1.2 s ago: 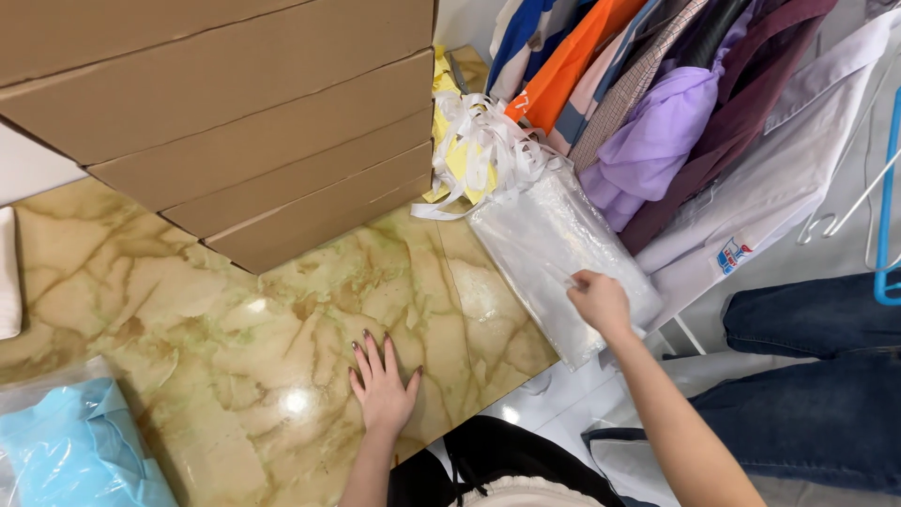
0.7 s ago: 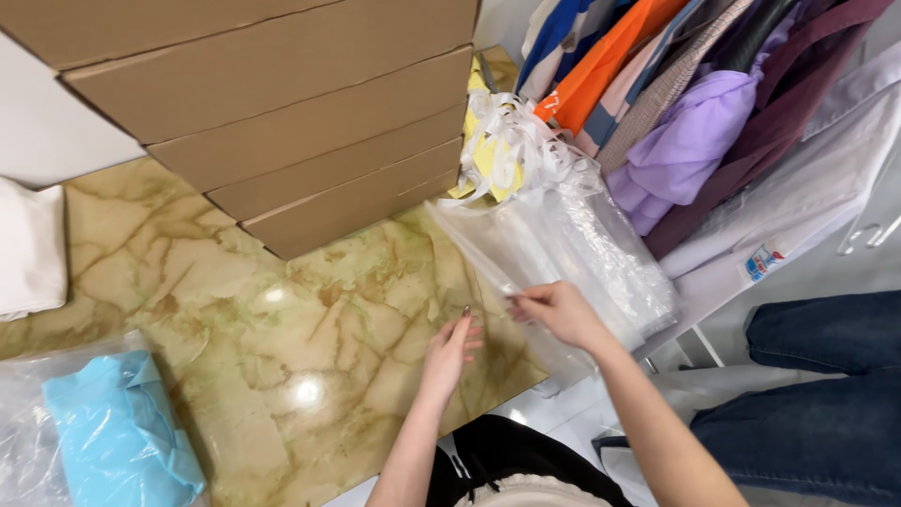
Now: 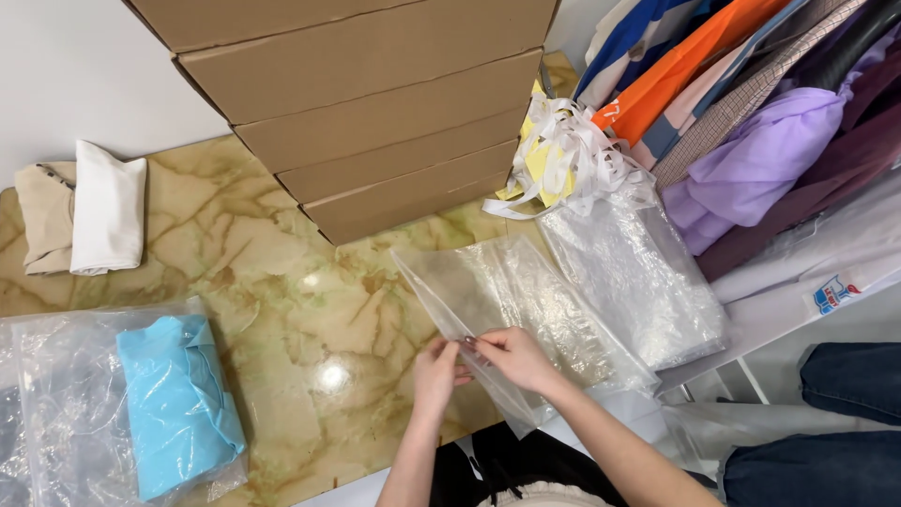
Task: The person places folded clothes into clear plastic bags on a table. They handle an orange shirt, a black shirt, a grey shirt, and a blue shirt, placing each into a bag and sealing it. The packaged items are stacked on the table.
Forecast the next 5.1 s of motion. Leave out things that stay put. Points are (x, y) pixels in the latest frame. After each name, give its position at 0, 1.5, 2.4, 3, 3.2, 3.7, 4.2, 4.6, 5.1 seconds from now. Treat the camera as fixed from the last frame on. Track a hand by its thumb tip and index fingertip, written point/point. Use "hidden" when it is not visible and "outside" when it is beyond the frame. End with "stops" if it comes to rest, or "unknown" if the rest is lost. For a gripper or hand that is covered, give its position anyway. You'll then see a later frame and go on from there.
clear plastic zip bag: (521, 324) (438, 337) (439, 355) (468, 324) (470, 314) (465, 318) (439, 312) (392, 290) (385, 268)
left hand: (461, 341)/(462, 339) (369, 353)/(379, 360) (330, 376)/(338, 382) (361, 341)/(362, 346) (369, 337)/(371, 342) (384, 360)/(382, 348) (329, 358)/(331, 354) (108, 252)/(106, 259) (147, 245)/(72, 241)
right hand: (476, 351)/(473, 365) (539, 295)/(548, 294) (533, 312)/(553, 305) (567, 251)/(577, 248) (538, 253)/(563, 227) (367, 341)/(380, 339) (387, 300)/(384, 305) (335, 312)/(341, 322) (347, 313)/(353, 323)

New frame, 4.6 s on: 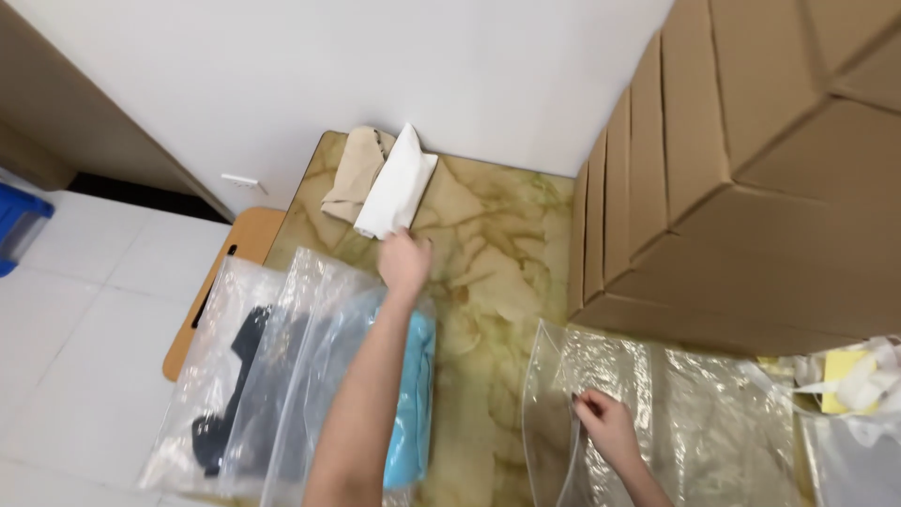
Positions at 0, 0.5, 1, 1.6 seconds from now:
clear plastic zip bag: (662, 425) (644, 387) (649, 406) (672, 448)
folded white garment: (396, 186) (405, 180) (461, 225) (505, 288)
left hand: (421, 240)/(410, 242) (411, 229)/(367, 200) (459, 259)/(444, 244) (533, 305)/(490, 269)

